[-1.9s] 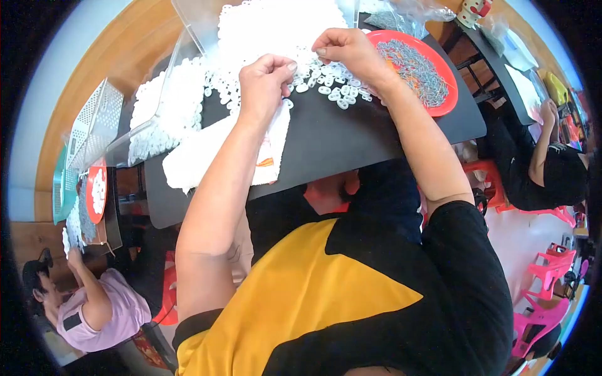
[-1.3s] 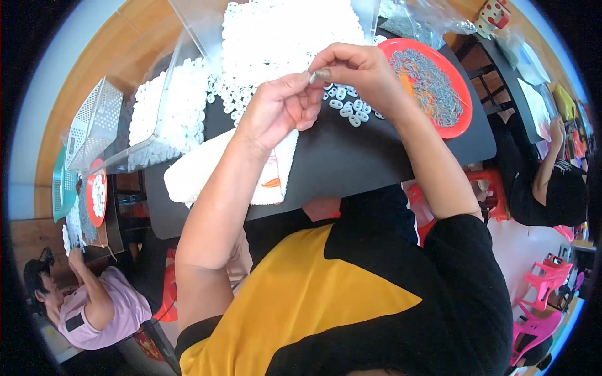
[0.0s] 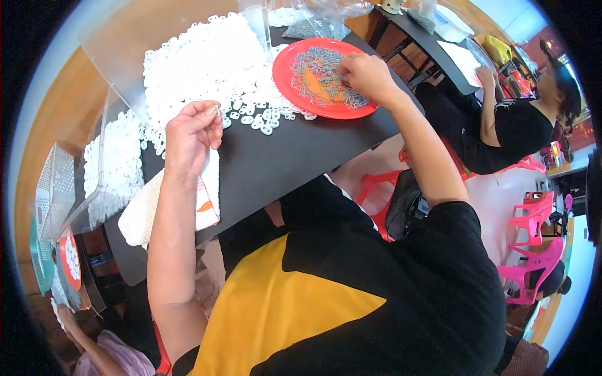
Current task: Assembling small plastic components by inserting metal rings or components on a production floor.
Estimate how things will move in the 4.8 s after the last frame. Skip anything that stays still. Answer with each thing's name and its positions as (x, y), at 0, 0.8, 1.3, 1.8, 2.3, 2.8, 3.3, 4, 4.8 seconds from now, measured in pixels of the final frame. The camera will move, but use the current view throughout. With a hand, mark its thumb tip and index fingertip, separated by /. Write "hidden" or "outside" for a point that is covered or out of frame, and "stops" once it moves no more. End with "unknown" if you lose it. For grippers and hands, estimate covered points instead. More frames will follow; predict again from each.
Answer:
small bunch of metal pins: (219, 110) (220, 107) (223, 108) (218, 100) (204, 95) (206, 100) (206, 101) (208, 103) (210, 104)
left hand: (213, 108)/(218, 107) (216, 107)/(220, 106) (219, 106)/(223, 106) (214, 100)/(218, 100) (199, 96)/(203, 96) (202, 100)/(206, 98) stops
right hand: (349, 77)/(346, 73) (350, 72)/(345, 68) (354, 74)/(344, 68) (271, 74)/(259, 65) (213, 88)/(201, 79) (262, 69)/(248, 59) (344, 79)/(336, 68) (336, 90)/(329, 84) (343, 91)/(335, 86)

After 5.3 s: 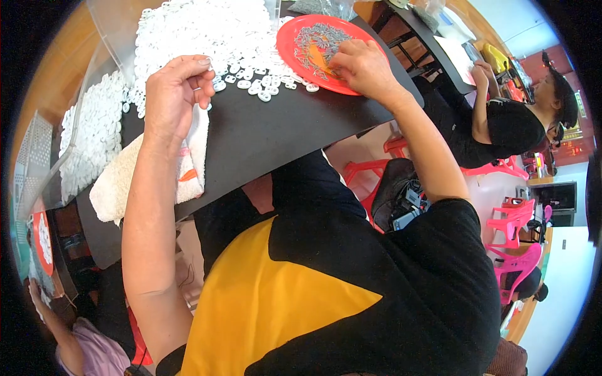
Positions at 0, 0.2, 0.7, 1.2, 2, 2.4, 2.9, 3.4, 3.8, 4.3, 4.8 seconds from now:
small bunch of metal pins: (209, 63) (209, 62) (211, 63) hidden hidden hidden hidden (188, 58) (198, 53) stops
left hand: (204, 61)/(211, 60) (204, 60)/(211, 60) (206, 61)/(211, 61) (204, 62)/(209, 63) (178, 52)/(182, 54) (173, 56)/(176, 58) (174, 55)/(176, 55) (182, 55)/(185, 55) (194, 55)/(197, 52) stops
right hand: (343, 70)/(337, 65) (340, 70)/(335, 67) (337, 64)/(335, 58) (331, 56)/(336, 50) (206, 118)/(198, 116) (196, 126)/(193, 123) (192, 133)/(186, 131) (206, 67)/(204, 64) (211, 52)/(205, 48) unknown

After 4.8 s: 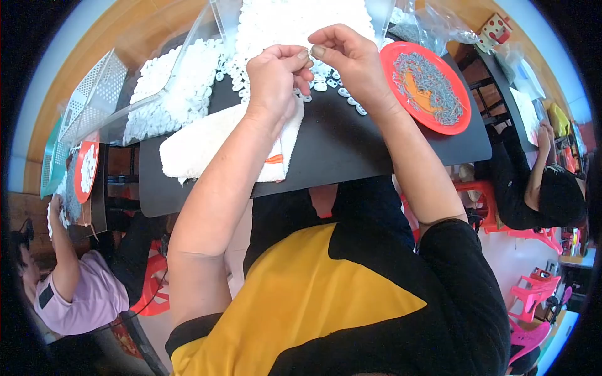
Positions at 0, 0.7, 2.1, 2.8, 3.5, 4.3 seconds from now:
left hand: (304, 52)/(306, 53) (308, 56)/(309, 58) (300, 52)/(302, 53) (280, 46)/(282, 47) (293, 48)/(296, 50) (306, 52)/(308, 54)
right hand: (318, 49)/(314, 41) (320, 54)/(323, 55) (320, 48)/(324, 38) (302, 322)/(265, 320) (325, 354)/(293, 354) (366, 108)/(364, 101)

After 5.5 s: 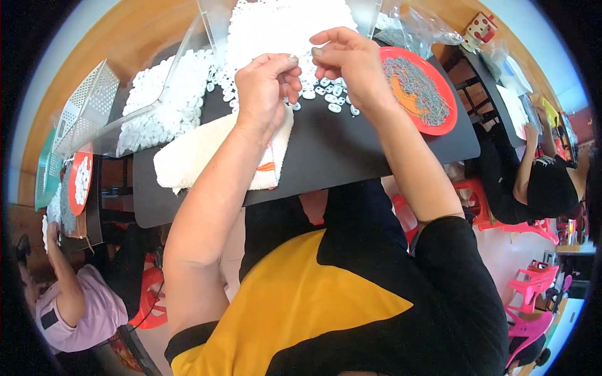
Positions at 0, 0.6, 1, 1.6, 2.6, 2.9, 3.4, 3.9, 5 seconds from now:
left hand: (295, 59)/(295, 61) (301, 63)/(303, 67) (299, 60)/(301, 67) (299, 61)/(301, 67) (301, 58)/(302, 62) (298, 61)/(302, 66) (299, 61)/(303, 65) (299, 61)/(302, 66) (309, 61)/(309, 60)
right hand: (316, 49)/(314, 49) (312, 59)/(314, 62) (317, 55)/(319, 56) (284, 341)/(255, 326) (326, 55)/(316, 45) (322, 58)/(312, 47) (323, 58)/(312, 48) (324, 57)/(313, 46) (326, 57)/(318, 58)

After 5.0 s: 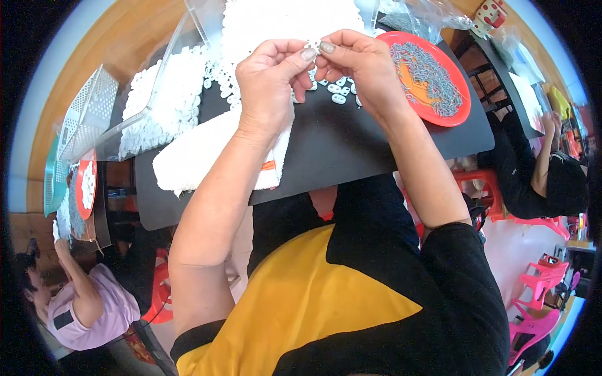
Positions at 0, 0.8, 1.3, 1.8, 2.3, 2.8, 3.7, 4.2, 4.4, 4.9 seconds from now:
white oval plastic piece: (314, 49) (319, 61) (321, 67) (317, 73) (314, 65) (316, 63) hidden hidden hidden hidden
left hand: (307, 50)/(307, 50) (327, 72)/(320, 52) (335, 79)/(323, 58) (332, 81)/(317, 74) (333, 77)/(317, 64) (327, 69)/(314, 60) (276, 40)/(268, 34) (282, 58)/(278, 55) (277, 57)/(274, 55) (283, 58)/(278, 58)
right hand: (326, 45)/(317, 47) (330, 52)/(324, 68) (331, 56)/(327, 72) (331, 63)/(329, 79) (327, 63)/(327, 79) (325, 55)/(323, 69) (174, 196)/(176, 176) (431, 339)/(414, 345) (336, 49)/(328, 43) (326, 49)/(314, 40)

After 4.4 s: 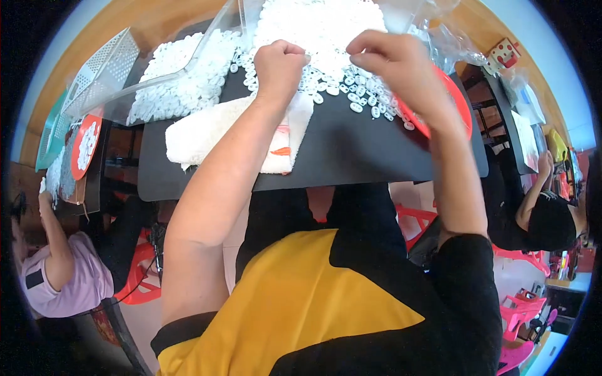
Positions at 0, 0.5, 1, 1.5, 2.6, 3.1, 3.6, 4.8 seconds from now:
left hand: (307, 58)/(305, 56) (313, 61)/(308, 60) (314, 63)/(310, 62) (320, 64)/(317, 63) (324, 55)/(323, 57) (319, 56)/(323, 57) (330, 65)/(337, 63) (335, 68)/(338, 70)
right hand: (371, 62)/(364, 55) (353, 61)/(344, 50) (359, 76)/(352, 72) (349, 70)/(347, 67) (425, 81)/(427, 80) (448, 108)/(444, 101) (439, 105)/(438, 100) (452, 101)/(449, 97)

